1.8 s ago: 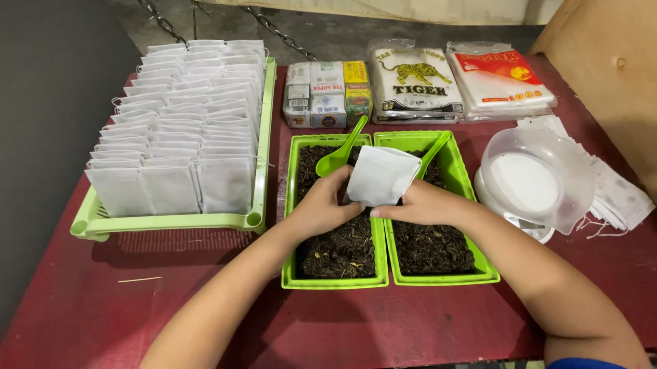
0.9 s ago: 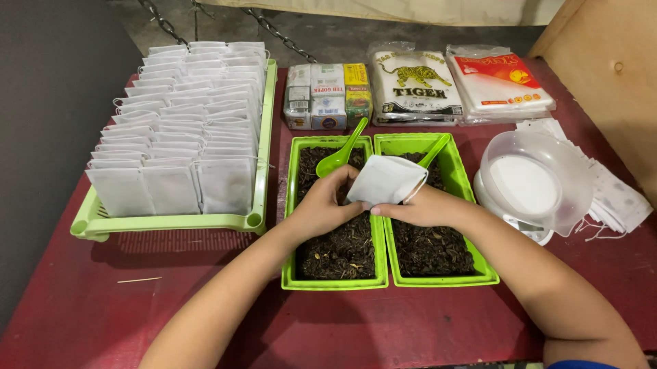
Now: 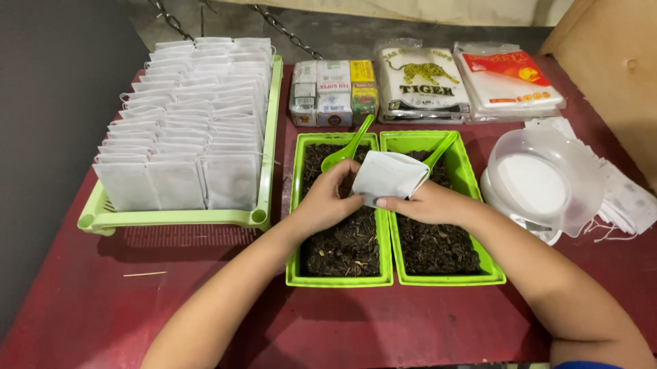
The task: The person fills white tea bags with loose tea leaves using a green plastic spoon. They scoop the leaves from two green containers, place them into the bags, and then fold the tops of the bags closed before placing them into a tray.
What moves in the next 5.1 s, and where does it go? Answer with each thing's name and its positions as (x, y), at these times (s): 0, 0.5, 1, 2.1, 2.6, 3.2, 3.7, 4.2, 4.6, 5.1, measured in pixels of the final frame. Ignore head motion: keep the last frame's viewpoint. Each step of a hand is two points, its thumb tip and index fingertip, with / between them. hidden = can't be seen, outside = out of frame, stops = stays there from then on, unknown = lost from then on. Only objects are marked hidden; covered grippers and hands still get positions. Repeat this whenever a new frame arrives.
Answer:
white tea bag filled with leaves: (389, 178) (385, 183) (385, 185) (436, 170) (535, 152) (551, 154) stops
left hand: (361, 198)/(364, 179) (368, 195)/(370, 182) (376, 199)/(376, 181) (427, 184)/(429, 169) (503, 156)/(510, 139) (505, 151)/(522, 150) (541, 150)/(533, 150) (537, 145)/(532, 136) (539, 157)/(532, 138) (535, 143)/(526, 133)
right hand: (380, 199)/(363, 182) (377, 204)/(364, 190) (379, 205)/(367, 197) (446, 181)/(438, 157) (557, 164)/(571, 163) (581, 143)/(591, 121) (567, 140)/(575, 129) (581, 137)/(589, 127) (572, 143)/(572, 123) (565, 145)/(565, 143)

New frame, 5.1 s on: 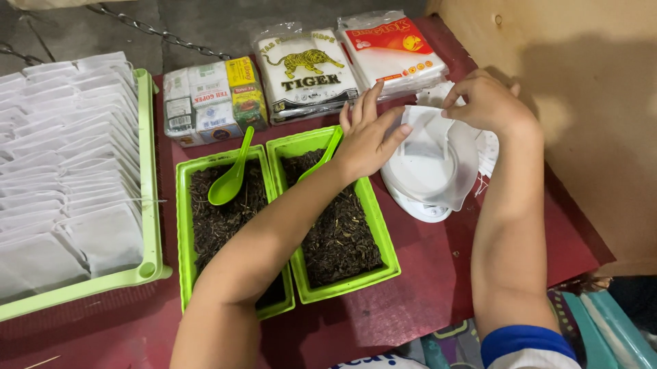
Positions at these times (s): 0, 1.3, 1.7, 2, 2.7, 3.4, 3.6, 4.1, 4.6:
white tea bag filled with leaves: (426, 132) (246, 217) (162, 242) (116, 245) (35, 270) (95, 252) (90, 248) (101, 240) (92, 238)
left hand: (407, 127)/(406, 111) (247, 199)/(243, 197) (155, 223)/(159, 202) (113, 230)/(122, 213) (6, 255)/(18, 242) (60, 239)/(84, 236) (59, 234)/(85, 230) (64, 227)/(89, 221) (21, 217)/(56, 197)
right hand: (445, 116)/(445, 113) (289, 191)/(284, 188) (197, 207)/(196, 204) (159, 210)/(155, 209) (85, 237)/(81, 227) (118, 230)/(119, 222) (105, 228)/(114, 222) (116, 224)/(125, 219) (125, 223)/(105, 201)

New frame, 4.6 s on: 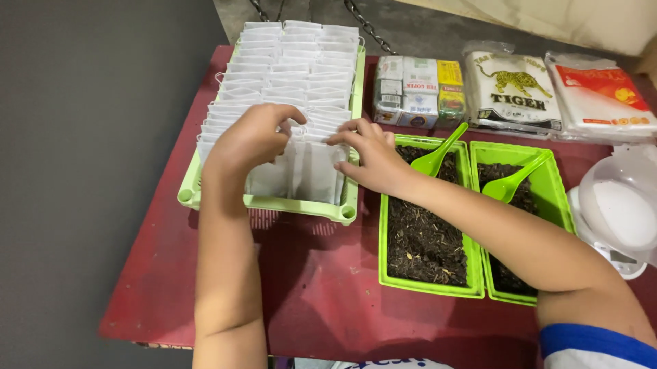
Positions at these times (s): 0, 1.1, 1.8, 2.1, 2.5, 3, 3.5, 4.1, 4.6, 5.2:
empty white tea bag: hidden hidden outside outside outside outside (572, 146) (485, 186) (484, 193) (491, 203)
left hand: (281, 134)/(302, 128) outside outside outside outside outside (565, 149)/(586, 126) (484, 168)/(504, 163) (492, 176)/(491, 172) (490, 178)/(493, 177)
right hand: (339, 168)/(331, 145) outside outside outside outside outside (618, 145)/(629, 104) (517, 173)/(518, 158) (527, 180)/(522, 176) (531, 186)/(529, 183)

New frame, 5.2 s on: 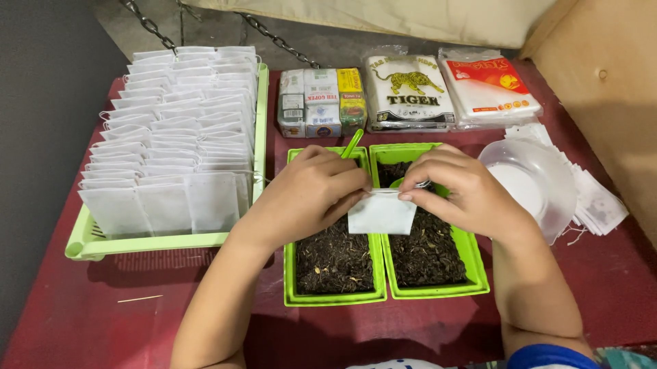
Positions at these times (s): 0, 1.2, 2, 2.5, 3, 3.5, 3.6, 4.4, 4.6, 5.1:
empty white tea bag: (381, 212) (383, 217) (384, 190) (379, 198) (387, 207) (380, 197) (379, 198) (379, 194) (381, 192) (366, 189)
left hand: (363, 193)/(365, 192) (361, 207)/(364, 199) (370, 201)/(363, 194) (361, 205)/(361, 201) (358, 216)/(377, 214) (356, 206)/(386, 170) (364, 206)/(374, 189) (357, 195)/(365, 198) (352, 190)/(365, 190) (352, 182)/(379, 146)
right hand: (404, 194)/(402, 191) (399, 199)/(398, 197) (403, 205)/(406, 198) (393, 209)/(382, 200) (397, 203)/(391, 199) (406, 191)/(393, 189) (405, 192)/(393, 193) (403, 194)/(401, 190) (401, 206)/(399, 187) (406, 181)/(399, 172)

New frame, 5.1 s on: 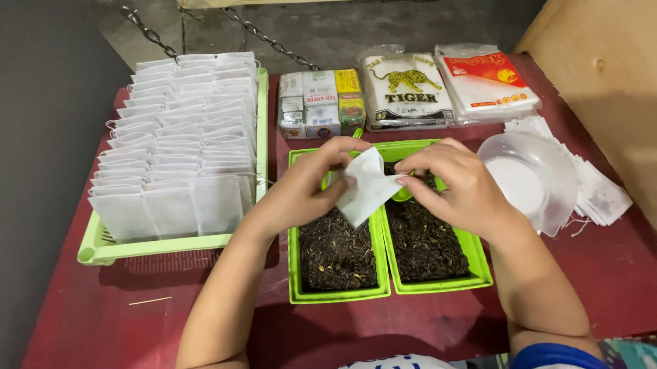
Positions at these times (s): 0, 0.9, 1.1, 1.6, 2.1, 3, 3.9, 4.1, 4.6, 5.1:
empty white tea bag: (365, 188) (366, 200) (369, 181) (368, 195) (374, 181) (371, 174) (382, 149) (377, 157) (376, 161) (371, 167)
left hand: (351, 181)/(376, 145) (352, 206)/(376, 138) (351, 196)/(369, 124) (354, 199)/(376, 147) (365, 202)/(378, 148) (363, 195)/(378, 142) (350, 158)/(350, 137) (359, 166)/(355, 154) (354, 166)/(358, 154) (365, 180)/(367, 135)
right hand: (404, 178)/(397, 169) (398, 185)/(389, 184) (411, 177)/(399, 177) (398, 186)/(398, 183) (400, 183)/(413, 180) (400, 184)/(412, 179) (420, 157)/(433, 160) (416, 160)/(423, 159) (412, 162)/(420, 158) (405, 168)/(406, 163)

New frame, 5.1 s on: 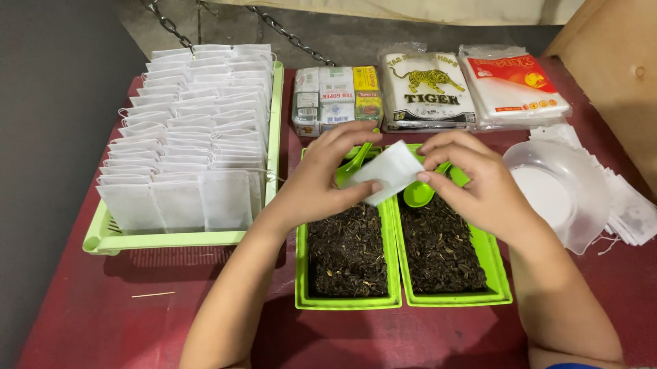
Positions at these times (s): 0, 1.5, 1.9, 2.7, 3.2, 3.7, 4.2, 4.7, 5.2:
empty white tea bag: (385, 173) (390, 223) (382, 200) (387, 209) (396, 215) (387, 209) (382, 223) (387, 193) (396, 173)
left hand: (378, 186)/(382, 139) (381, 204)/(388, 192) (372, 198)/(380, 195) (366, 219)/(384, 216) (389, 262)/(409, 154) (393, 254)/(403, 141) (396, 255)/(404, 143) (393, 221)/(407, 147) (380, 199)/(388, 158)
right hand: (421, 176)/(423, 170) (397, 201)/(401, 200) (395, 217)/(395, 210) (406, 229)/(396, 216) (410, 218)/(402, 206) (411, 214)/(402, 205) (408, 210)/(398, 203) (411, 207)/(411, 199) (433, 171)/(440, 168)

